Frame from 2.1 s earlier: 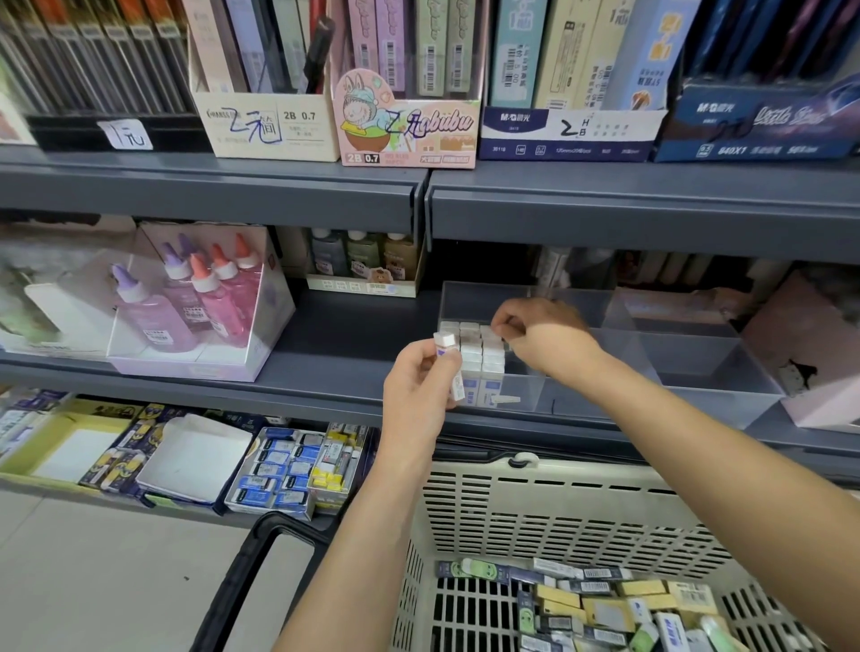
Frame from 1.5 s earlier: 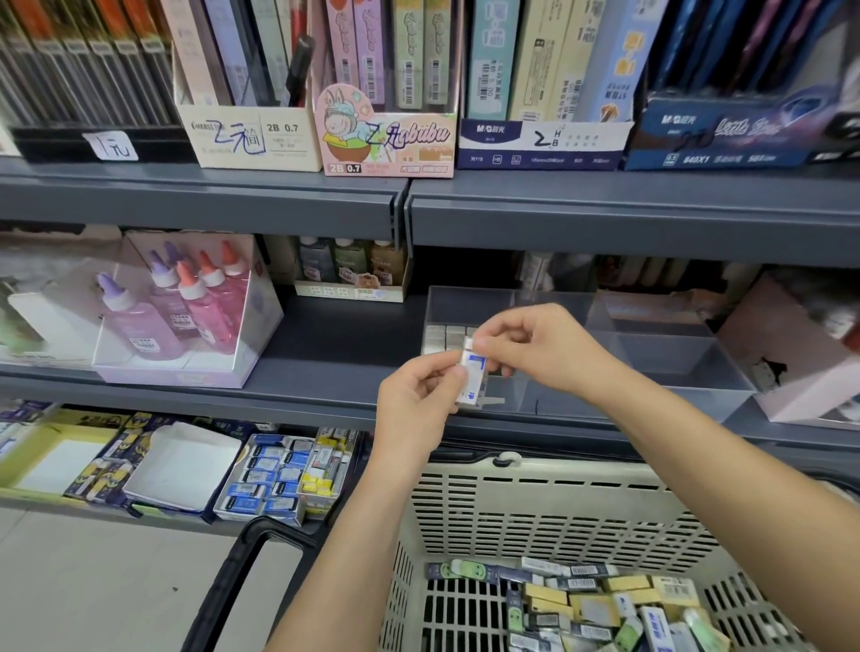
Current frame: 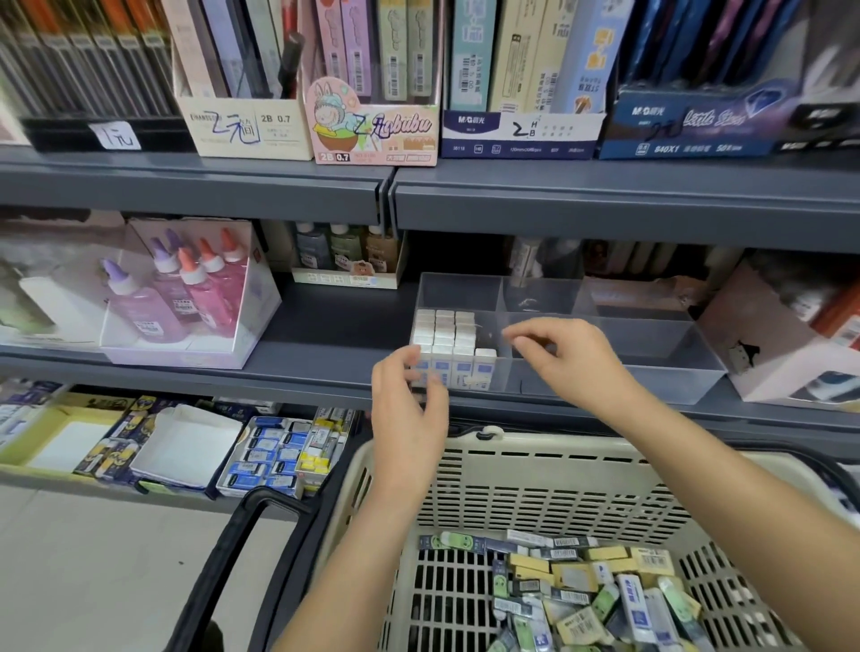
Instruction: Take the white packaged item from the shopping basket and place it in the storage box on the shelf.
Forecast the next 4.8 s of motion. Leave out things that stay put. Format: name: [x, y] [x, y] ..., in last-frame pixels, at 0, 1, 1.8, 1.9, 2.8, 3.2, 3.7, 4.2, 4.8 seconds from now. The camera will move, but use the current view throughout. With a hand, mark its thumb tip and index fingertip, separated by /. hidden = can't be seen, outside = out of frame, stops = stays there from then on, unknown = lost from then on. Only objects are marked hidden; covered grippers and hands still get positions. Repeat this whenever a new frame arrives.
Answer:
white eraser with blue label: hidden hidden hidden hidden [554, 622] [541, 588] [538, 561] [529, 442] [490, 340]
white eraser with blue label: hidden hidden hidden hidden [532, 637] [523, 607] [507, 551] [479, 464] [433, 376]
white eraser with blue label: hidden hidden hidden hidden [514, 602] [508, 571] [507, 533] [459, 450] [415, 366]
white eraser with blue label: hidden hidden hidden hidden outside [533, 638] [508, 604] [467, 503] [436, 410]
left hand: [433, 372]/[426, 345] outside outside outside [551, 618]/[551, 618] [570, 581]/[559, 579] [559, 550]/[551, 544] [501, 444]/[502, 444] [439, 347]/[439, 350]
right hand: [518, 335]/[500, 332] outside outside outside outside [540, 627]/[579, 634] [543, 552]/[526, 518] [547, 430]/[537, 419] [488, 327]/[485, 330]

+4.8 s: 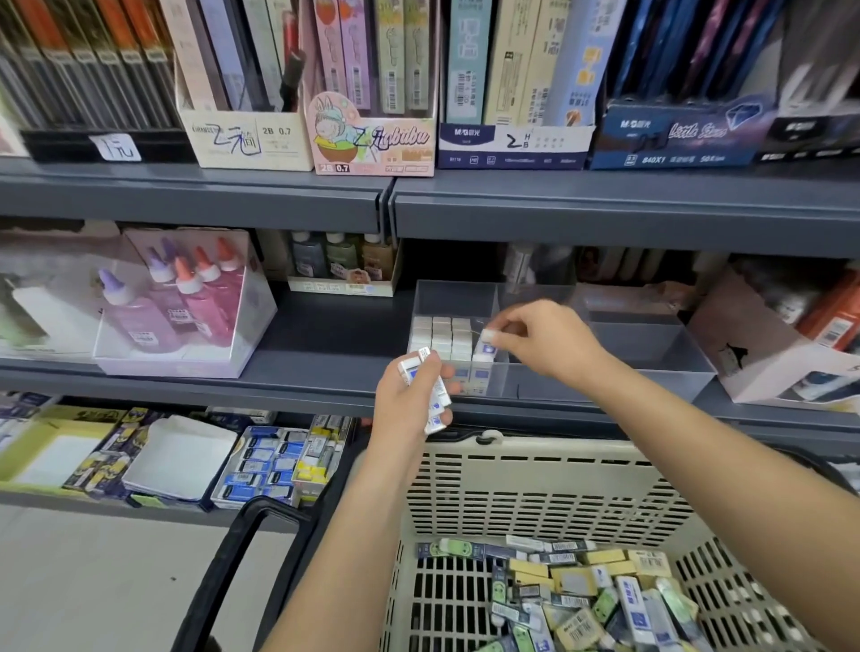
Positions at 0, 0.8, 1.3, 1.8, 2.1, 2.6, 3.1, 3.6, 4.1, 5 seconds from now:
white eraser with blue label: [431, 382] [466, 395] [469, 379] [498, 320] [481, 336] [481, 339] stops
white eraser with blue label: [414, 372] [442, 400] [421, 383] [429, 394] [436, 371] [454, 365] [472, 358] [498, 310] [483, 338] [482, 337]
white eraser with blue label: [435, 415] [443, 436] [437, 422] [433, 423] [429, 407] [430, 397] [438, 406] [421, 365] [421, 352] [496, 306]
left hand: [437, 353]/[437, 356] [460, 365]/[480, 378] [455, 361]/[456, 370] [431, 370]/[439, 377] [431, 352]/[442, 347] [448, 368]/[445, 344] [444, 372]/[449, 357] [421, 344]/[424, 324] [417, 351]/[428, 337] [408, 351]/[403, 328]
right hand: [485, 332]/[481, 335] [461, 365]/[453, 367] [475, 388]/[475, 384] [503, 310]/[507, 309] [482, 329]/[480, 328] [473, 331]/[446, 323] [488, 335]/[490, 332] [505, 302]/[502, 291] [484, 327]/[474, 331] [501, 290]/[498, 291]

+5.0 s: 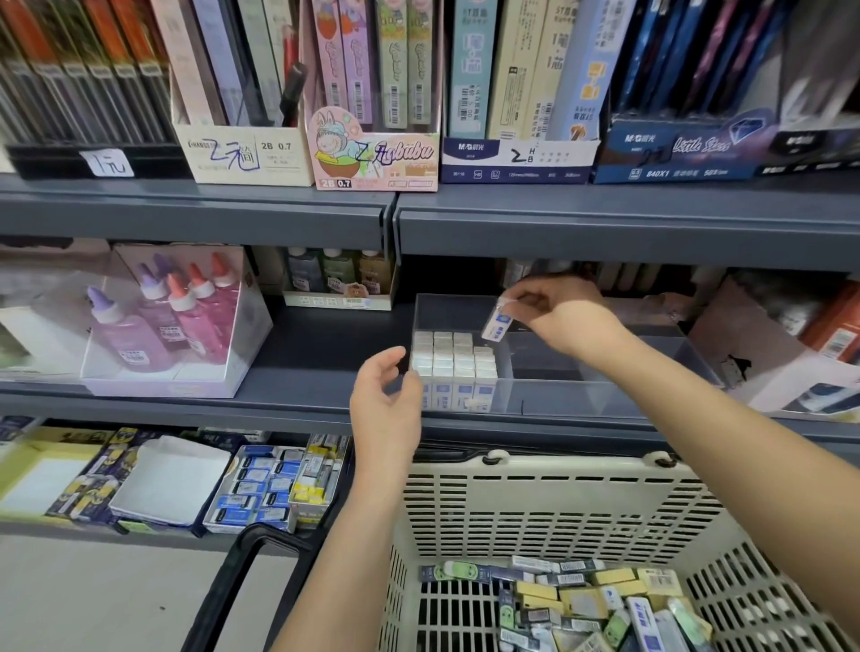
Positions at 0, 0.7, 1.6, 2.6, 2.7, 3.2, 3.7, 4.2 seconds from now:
white eraser with blue label: [499, 320] [483, 344] stops
white eraser with blue label: hidden hidden outside outside outside outside [505, 617] [486, 616]
left hand: [411, 369]/[405, 345] [430, 386]/[413, 358] outside outside outside outside [507, 607]/[517, 605] [507, 597]/[511, 593]
right hand: [503, 304]/[501, 306] [502, 336]/[484, 326] outside outside outside [553, 636]/[557, 633] outside/[548, 650] [535, 634]/[533, 610]

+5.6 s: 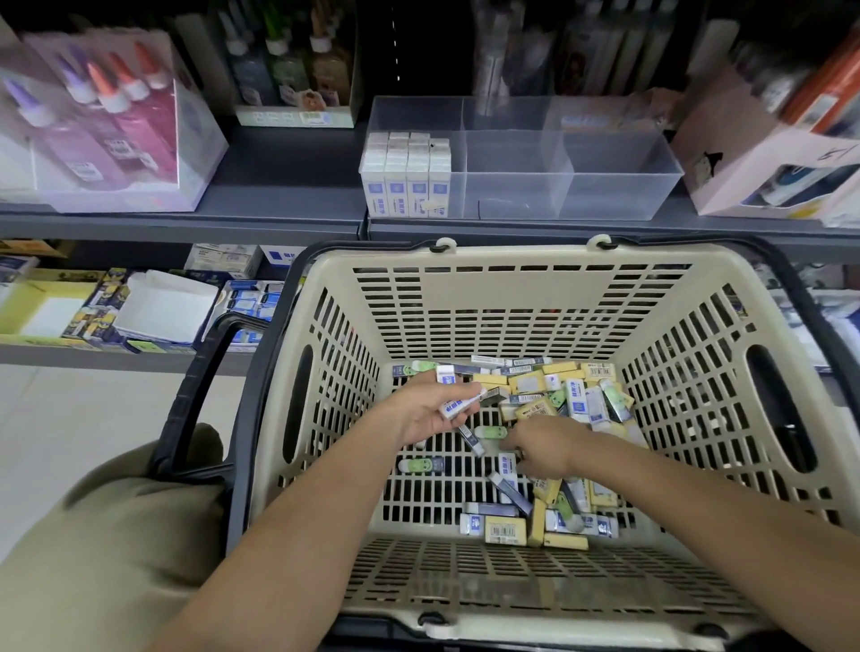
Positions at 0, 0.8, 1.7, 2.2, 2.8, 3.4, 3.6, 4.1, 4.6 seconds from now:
white eraser with blue label: [473, 524] [473, 524] [473, 524] [478, 530] [488, 521] [494, 399] [499, 369] [491, 273] [455, 104]
white eraser with blue label: [461, 403] [458, 398] [441, 388] [458, 397] [461, 403] [473, 404] [474, 368] [458, 267] [387, 170]
white eraser with blue label: [446, 383] [442, 394] [423, 387] [440, 395] [444, 400] [454, 397] [453, 362] [431, 253] [363, 168]
left hand: [481, 390]/[468, 390] [475, 397]/[449, 384] [462, 392]/[443, 375] [475, 401]/[435, 374] [476, 407]/[440, 379] [492, 412]/[492, 397] [495, 376]/[492, 359] [473, 259]/[469, 246] [398, 160]/[384, 145]
right hand: [517, 460]/[500, 443] [500, 474]/[482, 441] [459, 498]/[450, 496] [474, 513]/[459, 517] [482, 512]/[475, 508] [502, 375]/[483, 370] [506, 357]/[490, 342] [483, 239]/[485, 238] [472, 84]/[459, 76]

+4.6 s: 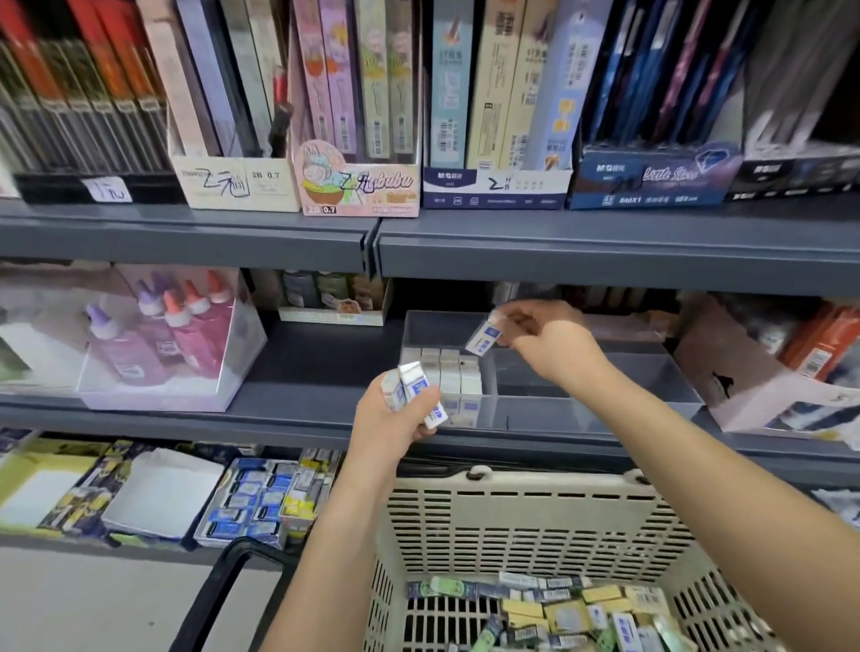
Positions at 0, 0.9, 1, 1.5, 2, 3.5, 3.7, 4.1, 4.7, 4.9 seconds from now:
white eraser with blue label: [485, 335] [471, 339] [473, 342] [477, 342] [469, 356] stops
white eraser with blue label: [423, 395] [419, 401] [421, 403] [421, 402] [420, 402] [498, 367] [500, 370] [489, 399] [486, 407] [486, 407]
white eraser with blue label: [399, 390] [391, 399] [392, 401] [392, 401] [392, 401] [425, 402] [426, 401] [440, 404] [499, 343] [496, 354]
white eraser with blue label: [390, 391] [381, 397] [383, 397] [384, 398] [382, 399] [399, 398] [401, 399] [407, 404] [408, 408] [408, 413]
left hand: [435, 388]/[422, 373] [428, 393]/[419, 374] [430, 393]/[421, 375] [431, 394]/[422, 376] [431, 394]/[421, 376] [424, 400]/[429, 381] [427, 400]/[431, 383] [438, 404]/[442, 388] [431, 404]/[439, 385] [416, 403]/[421, 391]
right hand: [500, 321]/[488, 314] [479, 326]/[469, 323] [484, 326]/[472, 324] [491, 321]/[481, 324] [481, 349]/[470, 354] [514, 351]/[505, 341] [509, 347]/[509, 343] [481, 379]/[480, 380] [500, 334]/[500, 321] [493, 347]/[494, 332]

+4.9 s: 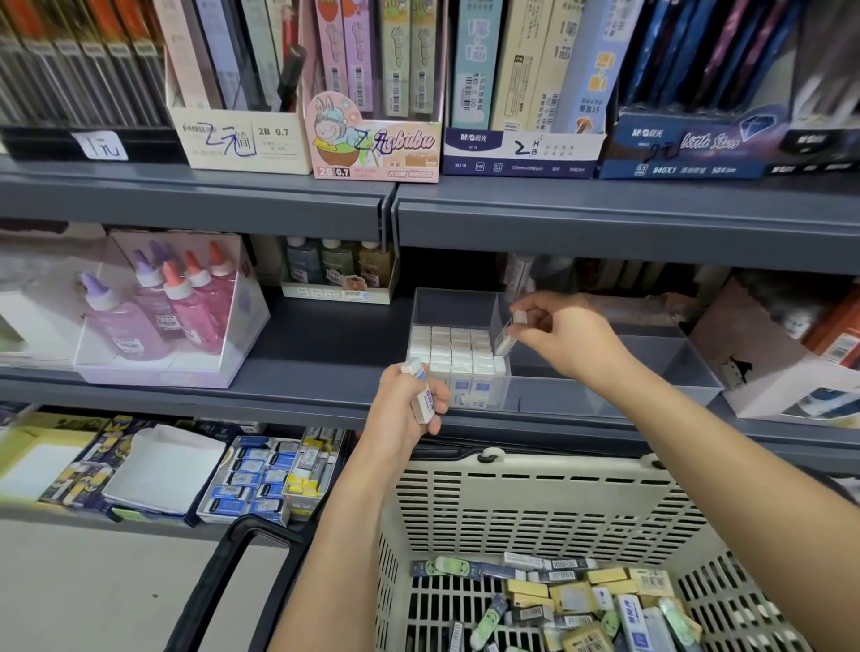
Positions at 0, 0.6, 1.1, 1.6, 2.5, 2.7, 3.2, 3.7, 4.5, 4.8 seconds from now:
white eraser with blue label: [511, 333] [504, 347] [498, 359] stops
white eraser with blue label: [419, 393] [438, 378] [519, 315] [504, 327] [496, 340] stops
white eraser with blue label: hidden hidden hidden hidden hidden hidden outside outside [560, 643] [560, 644]
left hand: [427, 383]/[433, 370] [443, 388]/[454, 373] [411, 375]/[415, 361] [433, 384]/[409, 350] [528, 511]/[529, 492] [534, 582]/[524, 552] [536, 630]/[528, 593] [563, 648]/[533, 608] [545, 614]/[556, 626] [551, 627]/[545, 607]
right hand: [507, 326]/[508, 311] [466, 360]/[445, 331] [523, 307]/[524, 289] [498, 322]/[494, 303] [597, 521]/[594, 526] [610, 601]/[609, 570] [594, 645]/[595, 588] outside [572, 626]/[561, 612] [571, 620]/[563, 613]

